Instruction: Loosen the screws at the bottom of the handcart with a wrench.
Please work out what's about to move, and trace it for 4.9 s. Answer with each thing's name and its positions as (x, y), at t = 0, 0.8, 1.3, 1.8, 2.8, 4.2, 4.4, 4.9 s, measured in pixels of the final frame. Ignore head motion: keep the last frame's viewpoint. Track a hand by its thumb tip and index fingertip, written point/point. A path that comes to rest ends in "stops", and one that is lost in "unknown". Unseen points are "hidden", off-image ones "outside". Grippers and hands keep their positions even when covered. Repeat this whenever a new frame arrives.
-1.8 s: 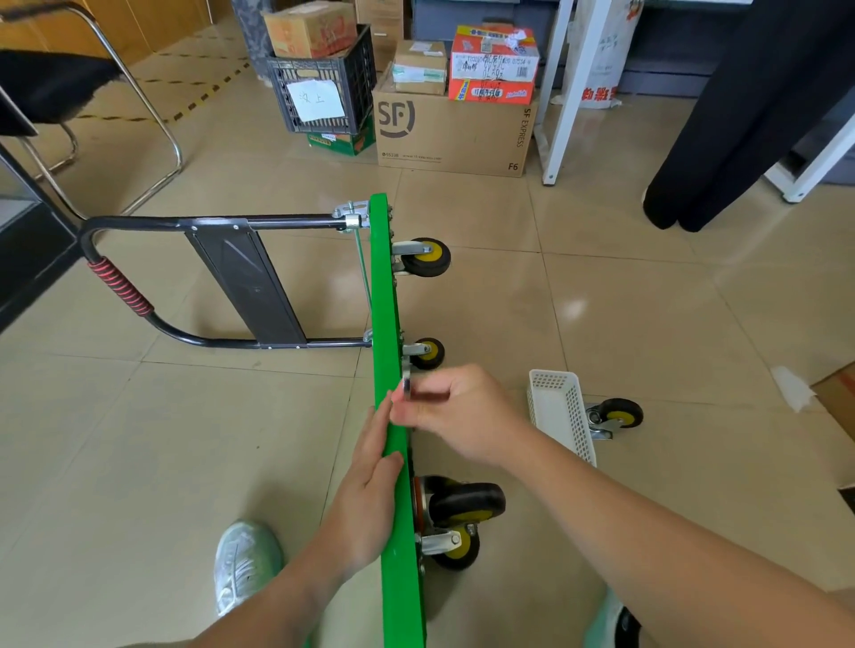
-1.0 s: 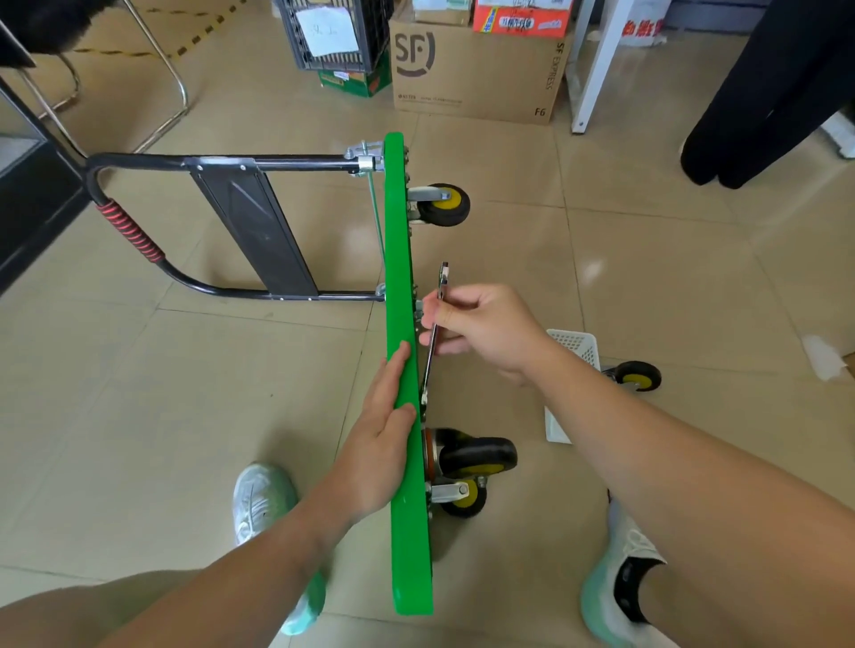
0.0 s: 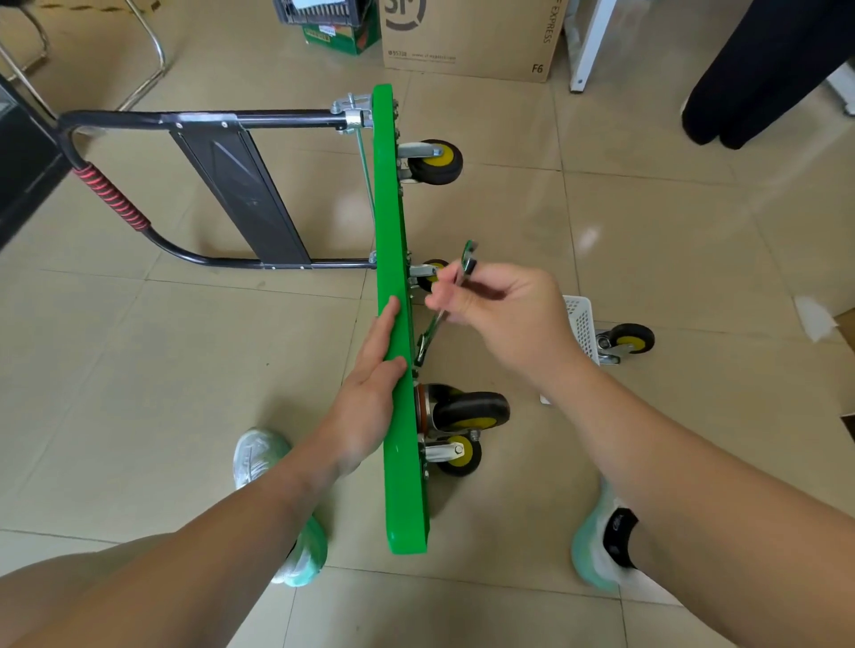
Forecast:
silver metal wrench: (445, 305) (418, 304) (428, 324) (441, 306) (421, 322) stops
right hand: (436, 293)/(436, 277) (405, 276)/(401, 273) (411, 345)/(406, 314) (429, 298)/(431, 275) (410, 292)/(407, 294) (408, 306)/(402, 298) (412, 307)/(404, 303) (413, 314)/(408, 304)

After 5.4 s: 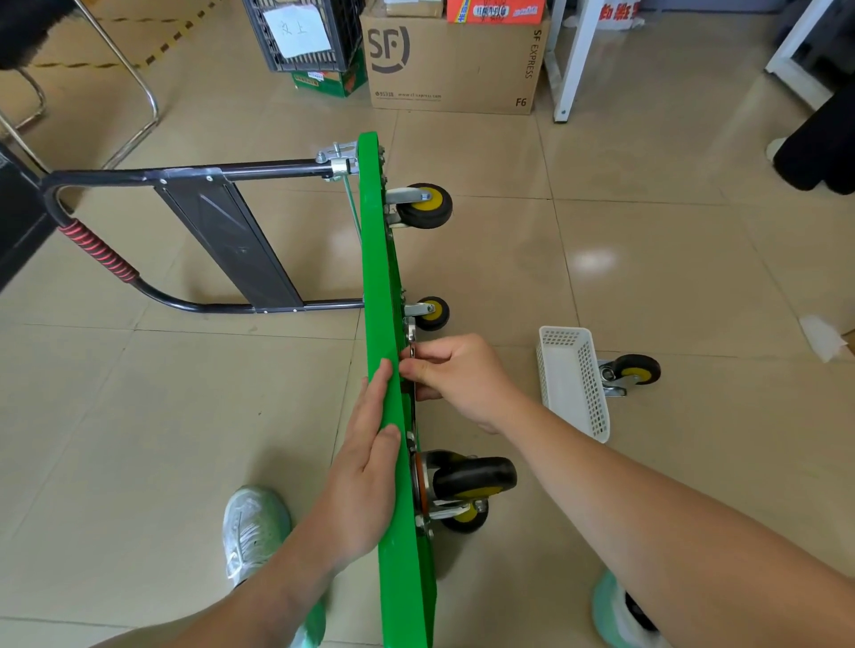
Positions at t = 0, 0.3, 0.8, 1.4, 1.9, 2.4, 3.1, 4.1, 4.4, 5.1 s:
silver metal wrench: (412, 375) (416, 378) (425, 371) (418, 389) (410, 386) (410, 388) (409, 395) (408, 397) (417, 396) (411, 392)
left hand: (390, 422)/(388, 361) (388, 420)/(391, 361) (390, 425)/(392, 360) (389, 428)/(394, 359) (389, 427)/(392, 361) (391, 429)/(397, 358) (396, 431)/(397, 356) (391, 395)/(388, 335) stops
right hand: (399, 366)/(393, 353) (404, 362)/(397, 350) (418, 342)/(417, 348) (407, 357)/(410, 365) (397, 358)/(395, 367) (398, 359)/(394, 370) (397, 367)/(391, 376) (398, 375)/(393, 381) (407, 374)/(403, 379) (401, 372)/(393, 378)

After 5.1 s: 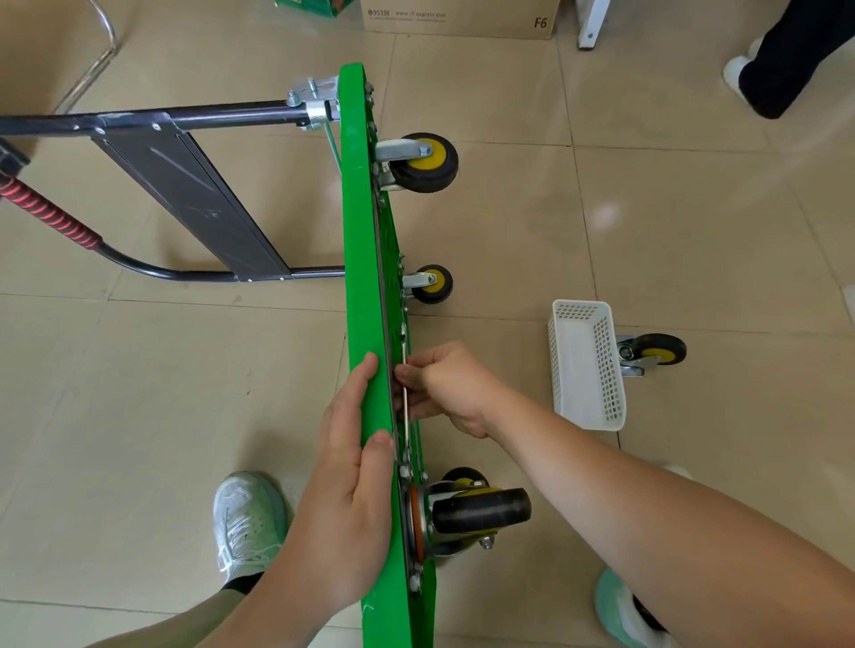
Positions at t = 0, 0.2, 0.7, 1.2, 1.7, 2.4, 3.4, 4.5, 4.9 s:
silver metal wrench: (406, 398) (409, 395) (410, 387) (403, 388) (419, 376) (411, 395) stops
right hand: (395, 375)/(386, 382) (400, 372)/(390, 381) (400, 372)/(382, 381) (388, 359)/(380, 352) (406, 349)/(398, 350) (398, 359)/(397, 363) (393, 366)/(385, 373) (399, 370)/(391, 378) (395, 389)/(378, 377)

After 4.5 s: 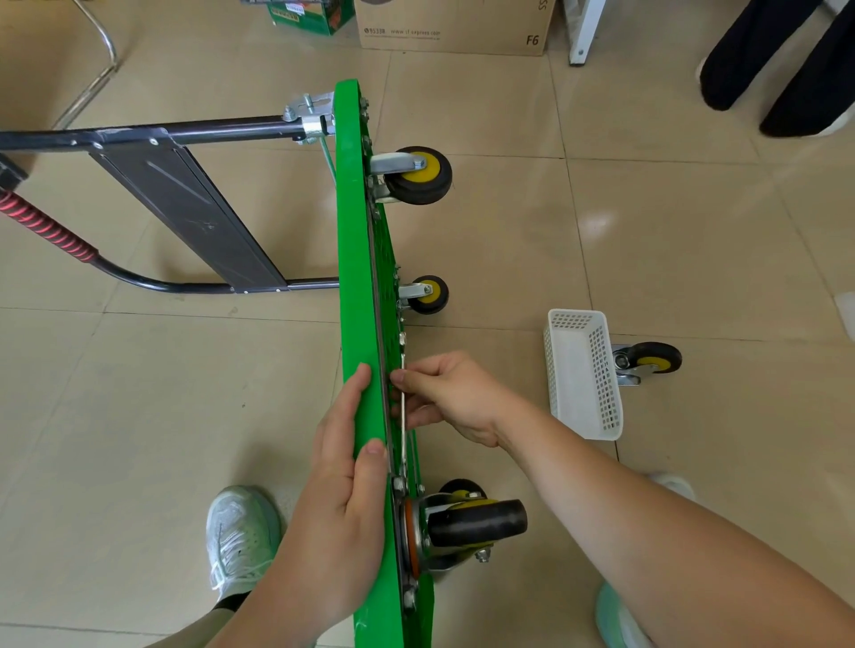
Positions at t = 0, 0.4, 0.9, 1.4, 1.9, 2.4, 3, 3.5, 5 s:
silver metal wrench: (402, 405) (401, 409) (421, 384) (408, 406) (406, 401) (417, 420) (420, 400) (407, 415) (417, 392)
right hand: (394, 381)/(386, 389) (389, 400)/(373, 388) (415, 353)/(403, 357) (400, 374)/(391, 383) (399, 374)/(385, 380) (411, 410)/(397, 396) (415, 365)/(407, 375) (394, 385)/(389, 396) (410, 362)/(403, 367)

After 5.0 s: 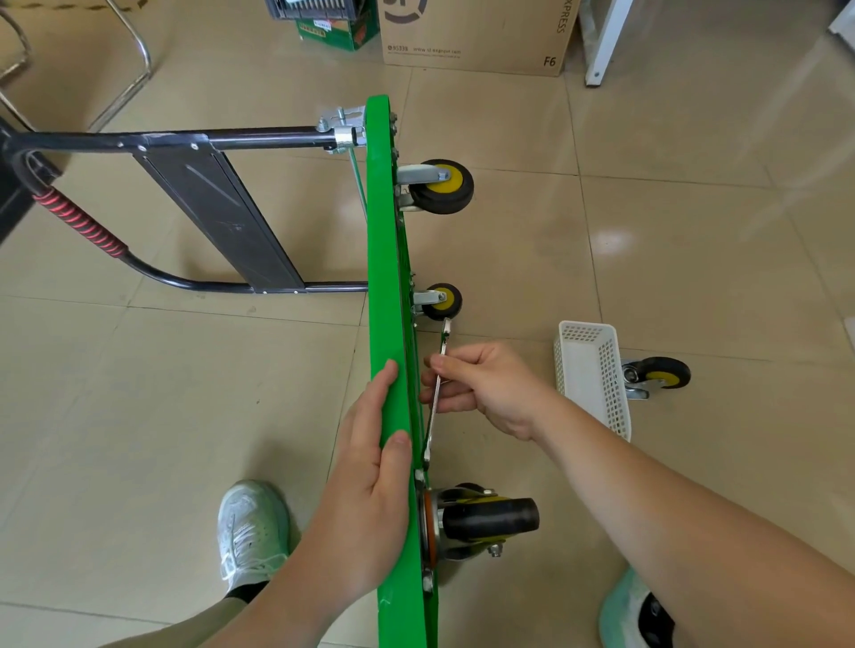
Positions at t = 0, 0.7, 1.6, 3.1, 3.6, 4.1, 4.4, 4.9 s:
silver metal wrench: (436, 391) (422, 402) (419, 404) (452, 382) (431, 381) (422, 390) (421, 389) (423, 406)
right hand: (430, 362)/(423, 366) (413, 375)/(403, 380) (410, 381)/(404, 375) (449, 369)/(448, 342) (422, 347)/(418, 340) (410, 354)/(405, 351) (412, 363)/(405, 361) (413, 379)/(409, 382)

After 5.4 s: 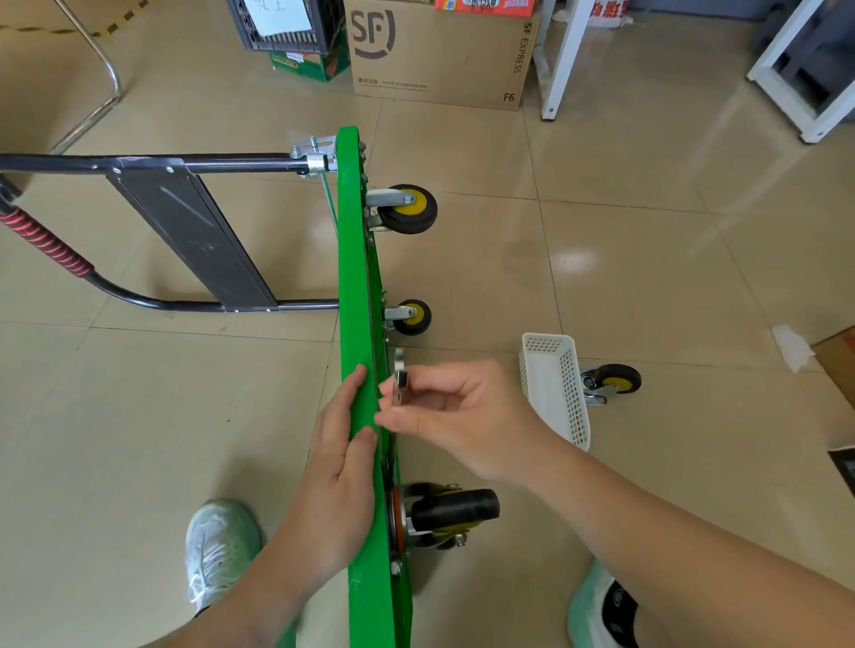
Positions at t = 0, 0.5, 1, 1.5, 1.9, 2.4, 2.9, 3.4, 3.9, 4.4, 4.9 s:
silver metal wrench: (398, 401) (421, 392) (394, 393) (399, 447) (424, 381) (395, 380) (392, 398) (389, 397) (409, 429) (408, 378) (393, 398)
right hand: (389, 419)/(378, 388) (418, 379)/(416, 344) (384, 366)/(377, 363) (389, 459)/(378, 439) (420, 364)/(422, 340) (384, 347)/(380, 345) (382, 368)/(376, 368) (377, 373)/(371, 369) (399, 455)/(387, 416) (401, 349)/(399, 343) (383, 363)/(377, 364)

